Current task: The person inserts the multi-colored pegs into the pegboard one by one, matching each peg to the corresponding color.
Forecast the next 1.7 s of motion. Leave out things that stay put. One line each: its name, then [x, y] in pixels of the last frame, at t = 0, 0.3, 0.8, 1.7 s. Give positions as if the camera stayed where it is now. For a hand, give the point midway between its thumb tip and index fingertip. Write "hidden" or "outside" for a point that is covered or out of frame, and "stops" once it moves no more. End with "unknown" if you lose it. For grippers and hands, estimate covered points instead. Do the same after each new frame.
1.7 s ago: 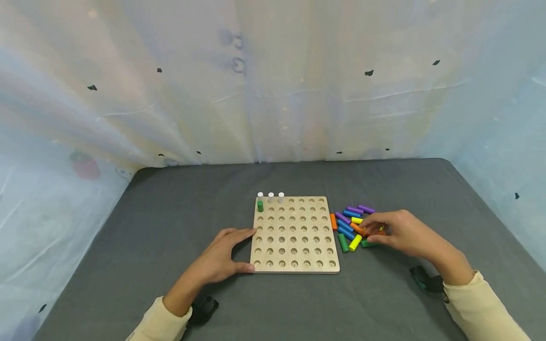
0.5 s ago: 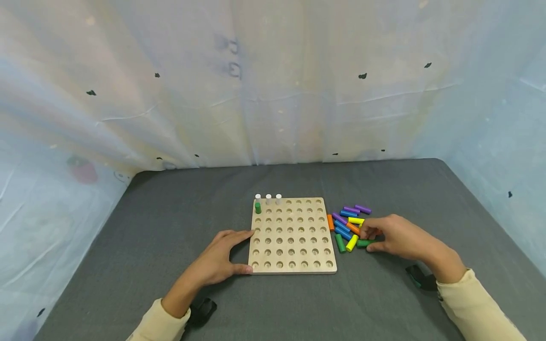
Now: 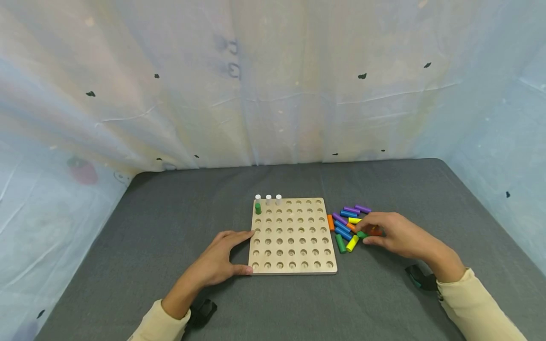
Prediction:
green peg: [362, 235] [361, 236] [355, 228] [314, 216]
right hand: [358, 239] [357, 241] [351, 234] [310, 220]

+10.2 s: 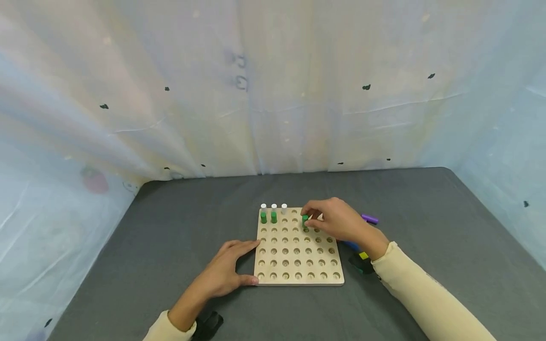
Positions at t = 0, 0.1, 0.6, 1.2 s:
green peg: [305, 220] [302, 220] [295, 219] [286, 214]
right hand: [300, 223] [298, 221] [291, 220] [282, 215]

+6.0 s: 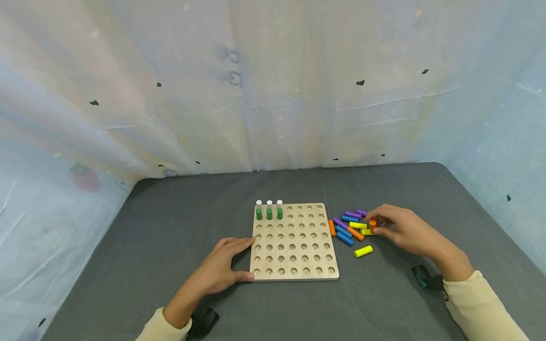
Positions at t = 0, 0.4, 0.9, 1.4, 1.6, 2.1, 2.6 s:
orange peg: [373, 224] [370, 223] [362, 221] [343, 215] [333, 215] [315, 216] [289, 220]
right hand: [367, 228] [365, 228] [358, 225] [337, 219] [328, 218] [310, 217] [284, 221]

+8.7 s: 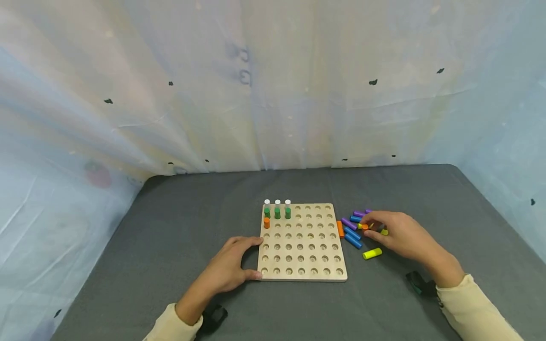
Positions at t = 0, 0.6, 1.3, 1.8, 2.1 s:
orange peg: [364, 227] [347, 222] [316, 218] [304, 218] [296, 218]
right hand: [360, 232] [342, 226] [311, 221] [299, 220] [291, 220]

